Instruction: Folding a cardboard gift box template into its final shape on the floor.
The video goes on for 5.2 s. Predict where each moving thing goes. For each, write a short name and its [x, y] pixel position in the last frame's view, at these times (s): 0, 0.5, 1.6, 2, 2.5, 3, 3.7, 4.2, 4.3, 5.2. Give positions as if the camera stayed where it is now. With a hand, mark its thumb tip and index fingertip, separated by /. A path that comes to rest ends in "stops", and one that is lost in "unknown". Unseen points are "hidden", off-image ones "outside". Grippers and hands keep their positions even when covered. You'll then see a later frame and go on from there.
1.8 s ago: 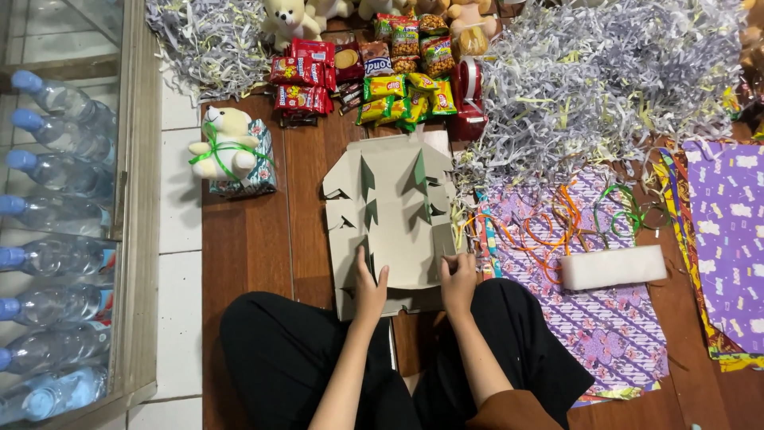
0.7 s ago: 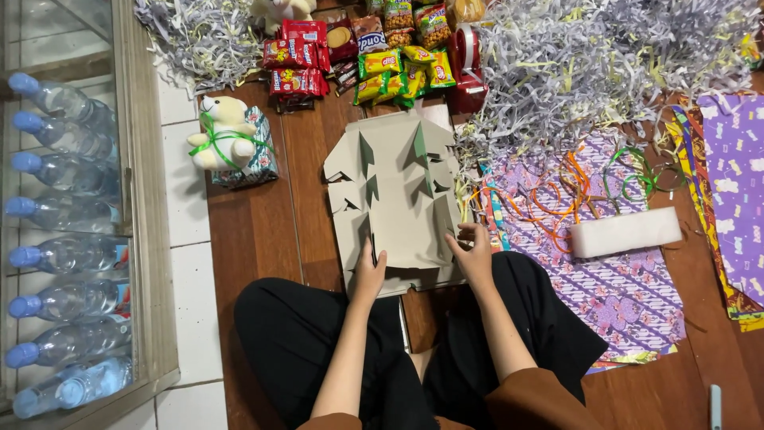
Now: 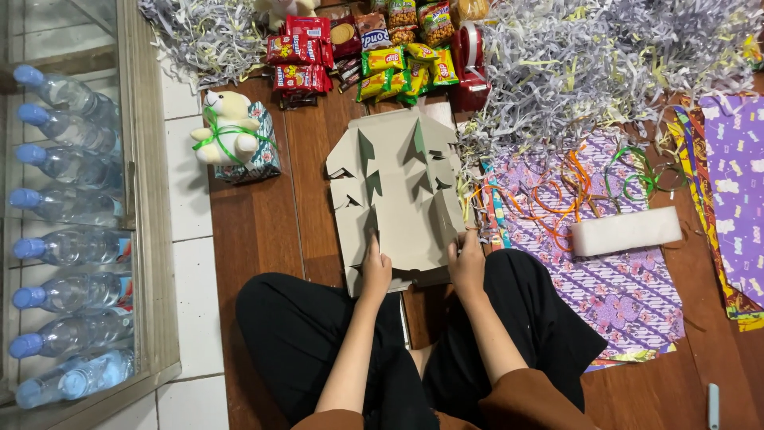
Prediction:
right hand: [456, 244]/[459, 244] [450, 241]/[456, 242] [452, 231]/[451, 231] [454, 228]/[457, 221] [383, 188]/[396, 170] [383, 195]/[380, 160] [390, 212]/[391, 183] [385, 219]/[383, 214] [383, 221]/[383, 214] [378, 230]/[381, 226]

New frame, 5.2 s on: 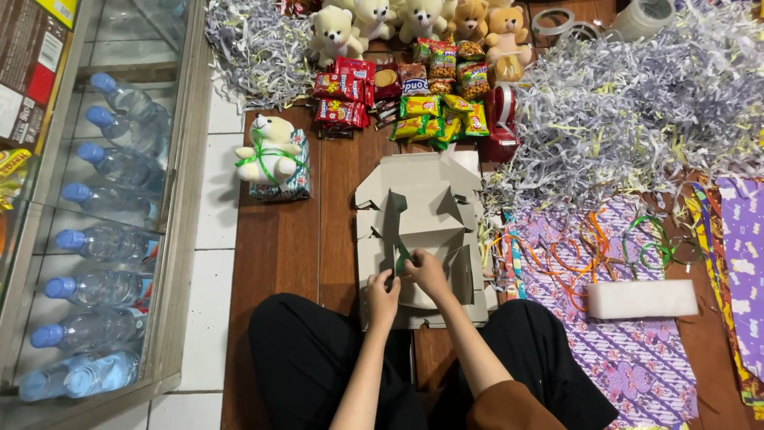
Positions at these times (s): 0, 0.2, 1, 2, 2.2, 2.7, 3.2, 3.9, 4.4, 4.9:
right hand: [403, 267]/[406, 264] [402, 270]/[406, 267] [399, 268]/[398, 269] [400, 275]/[402, 270] [402, 275]/[400, 271] [444, 264]/[476, 245] [466, 265]/[470, 251] [472, 266]/[472, 235] [460, 272]/[467, 237] [474, 271]/[489, 243]

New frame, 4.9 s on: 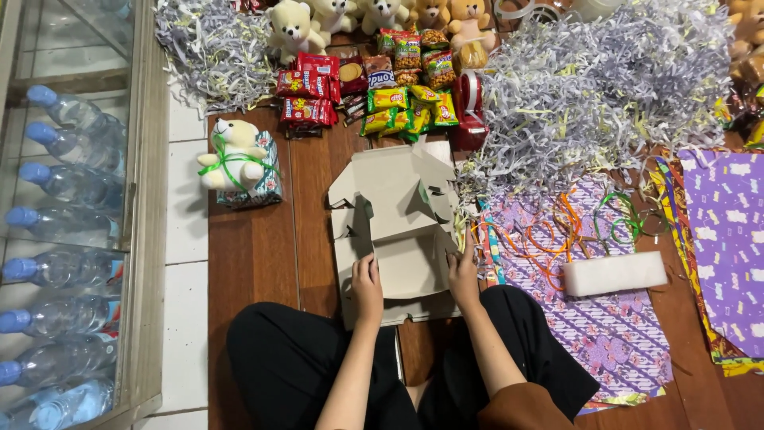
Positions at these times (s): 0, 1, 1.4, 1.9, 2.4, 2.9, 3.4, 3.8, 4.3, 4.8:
cardboard gift box template: [400, 233] [398, 213] [400, 216] [398, 216] [404, 222] stops
left hand: [374, 262]/[373, 257] [377, 262]/[365, 230] [380, 262]/[369, 231] [381, 263]/[368, 231] [418, 244]/[412, 237] [429, 245]/[430, 238] [426, 244]/[425, 240] [430, 246]/[425, 242] [432, 255]/[431, 243] [429, 253]/[424, 245]
right hand: [452, 257]/[465, 228] [442, 233]/[442, 226] [444, 216]/[441, 223] [437, 218]/[437, 223] [447, 240]/[443, 237] [442, 260]/[446, 247] [437, 250]/[440, 240] [437, 251]/[439, 241] [440, 245]/[443, 239] [441, 245]/[444, 239]

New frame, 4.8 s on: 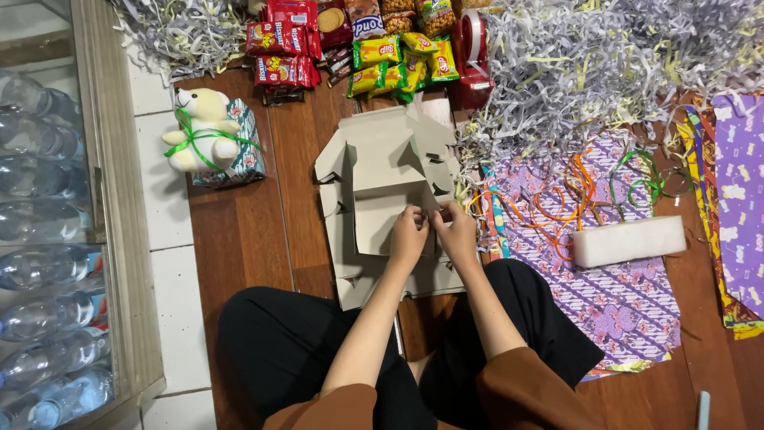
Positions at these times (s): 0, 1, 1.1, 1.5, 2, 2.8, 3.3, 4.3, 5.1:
left hand: [424, 221]/[418, 213] [422, 225]/[419, 212] [423, 225]/[420, 212] [422, 224]/[420, 211] [362, 214]/[347, 201] [388, 198]/[396, 182] [374, 184]/[345, 173] [363, 170]/[350, 169] [370, 244]/[350, 230]
right hand: [437, 214]/[439, 207] [432, 219]/[429, 202] [431, 221]/[428, 207] [429, 225]/[425, 215] [432, 205]/[437, 194] [410, 194]/[398, 177] [405, 191]/[431, 164] [421, 171]/[420, 163] [434, 231]/[445, 218]

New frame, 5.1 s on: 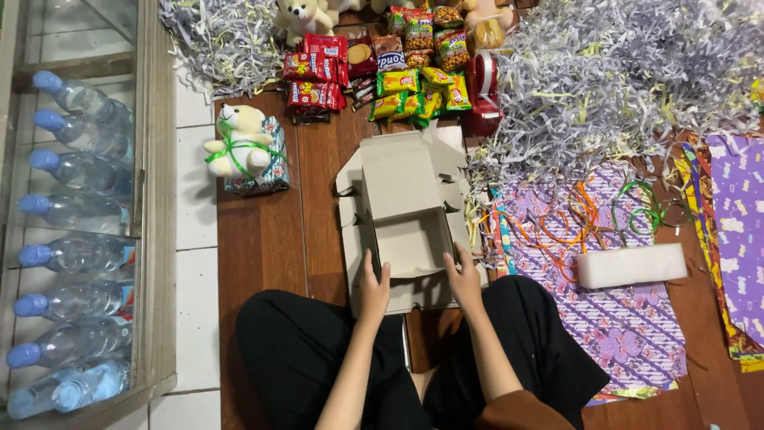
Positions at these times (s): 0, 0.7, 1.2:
left hand: [386, 262]/[367, 250] [390, 274]/[367, 251] [368, 221]/[354, 224]
right hand: [446, 252]/[455, 242] [448, 266]/[449, 259] [451, 210]/[457, 212]

